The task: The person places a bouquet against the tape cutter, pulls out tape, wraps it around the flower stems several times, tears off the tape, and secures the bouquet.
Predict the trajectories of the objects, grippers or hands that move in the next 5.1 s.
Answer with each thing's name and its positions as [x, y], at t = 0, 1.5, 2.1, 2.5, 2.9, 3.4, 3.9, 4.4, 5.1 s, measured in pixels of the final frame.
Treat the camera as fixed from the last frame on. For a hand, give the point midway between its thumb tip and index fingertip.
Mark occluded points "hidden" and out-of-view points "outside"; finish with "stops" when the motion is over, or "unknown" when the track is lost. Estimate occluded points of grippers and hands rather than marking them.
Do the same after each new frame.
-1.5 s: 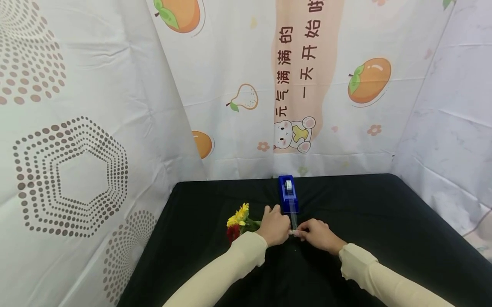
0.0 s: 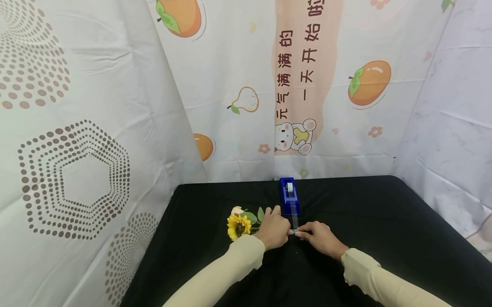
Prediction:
right hand: [301, 236] [301, 233] [301, 232] [301, 232] [302, 228] stops

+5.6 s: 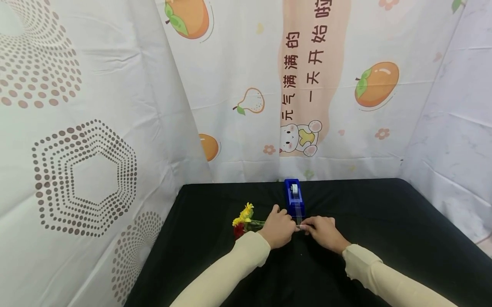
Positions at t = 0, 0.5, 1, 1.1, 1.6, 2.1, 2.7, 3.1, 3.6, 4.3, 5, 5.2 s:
bouquet of artificial flowers: [256, 223] [255, 221] [255, 222] [256, 221] [255, 218] [255, 218] [256, 217] [257, 213] stops

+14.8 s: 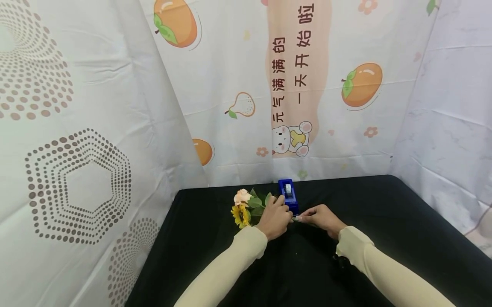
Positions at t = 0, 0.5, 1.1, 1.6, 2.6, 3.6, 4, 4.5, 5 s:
bouquet of artificial flowers: [256, 209] [260, 203] [263, 200] [269, 197] [288, 190] [298, 186] [299, 186] [301, 185] [310, 183]
left hand: [296, 219] [296, 221] [294, 225] [296, 224] [294, 221] [291, 204] stops
right hand: [304, 220] [304, 226] [302, 231] [298, 232] [300, 224] [310, 220] [311, 220] [312, 218] [320, 215]

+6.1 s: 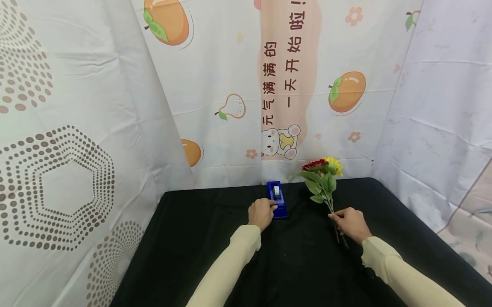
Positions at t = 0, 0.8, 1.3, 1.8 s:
bouquet of artificial flowers: [325, 188] [340, 193] [345, 195] [343, 200]
right hand: [336, 218] [352, 224] [358, 229] [357, 230]

